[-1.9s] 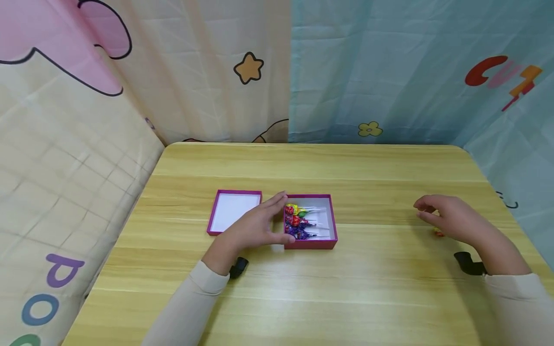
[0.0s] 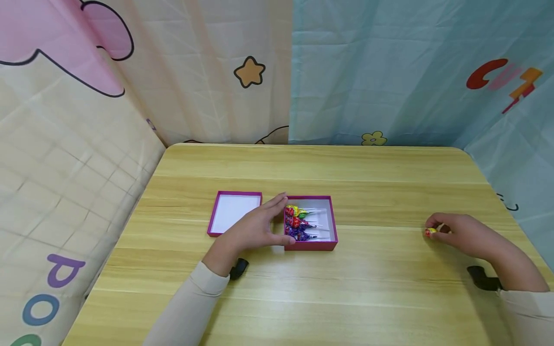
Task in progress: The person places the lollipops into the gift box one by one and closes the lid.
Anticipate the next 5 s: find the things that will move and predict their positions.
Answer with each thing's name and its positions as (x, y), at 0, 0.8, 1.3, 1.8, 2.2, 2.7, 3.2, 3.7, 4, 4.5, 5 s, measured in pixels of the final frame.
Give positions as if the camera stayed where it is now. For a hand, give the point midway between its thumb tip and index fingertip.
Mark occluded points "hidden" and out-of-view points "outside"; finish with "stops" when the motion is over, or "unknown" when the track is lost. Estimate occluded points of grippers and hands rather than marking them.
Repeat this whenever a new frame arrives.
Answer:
yellow and red lollipop: (431, 232) (400, 218) (376, 212) (354, 214) (341, 213) (325, 216) (309, 220) (300, 226) (296, 229) stops
right hand: (427, 236) (398, 223) (373, 218) (352, 221) (338, 220) (322, 222) (307, 226) (297, 233) (293, 237) stops

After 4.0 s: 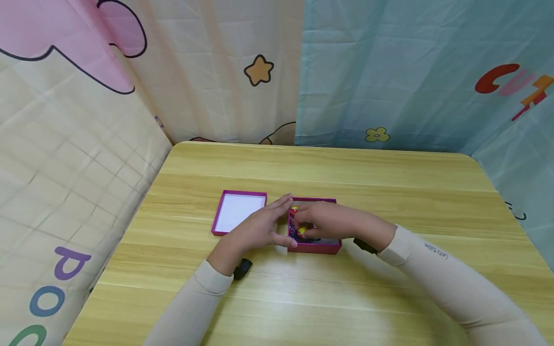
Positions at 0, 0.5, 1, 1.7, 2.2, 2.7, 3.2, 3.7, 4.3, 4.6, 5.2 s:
right hand: (299, 238) (296, 239) (297, 237) (302, 236) (301, 235) (300, 234) (315, 219) (300, 202) (268, 197) (254, 209) (248, 218)

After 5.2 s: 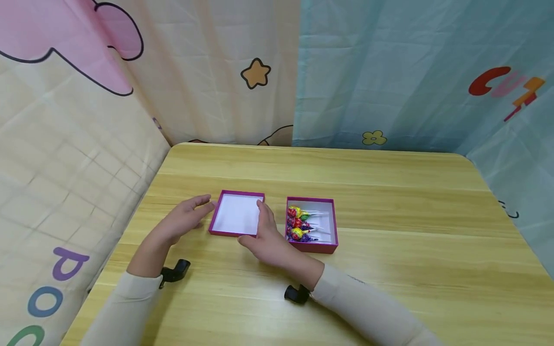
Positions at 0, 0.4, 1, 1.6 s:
magenta gift box lid: (237, 213) (238, 213) (239, 204) (275, 180)
left hand: (210, 201) (217, 201) (213, 186) (242, 172)
right hand: (246, 218) (247, 218) (254, 208) (300, 179)

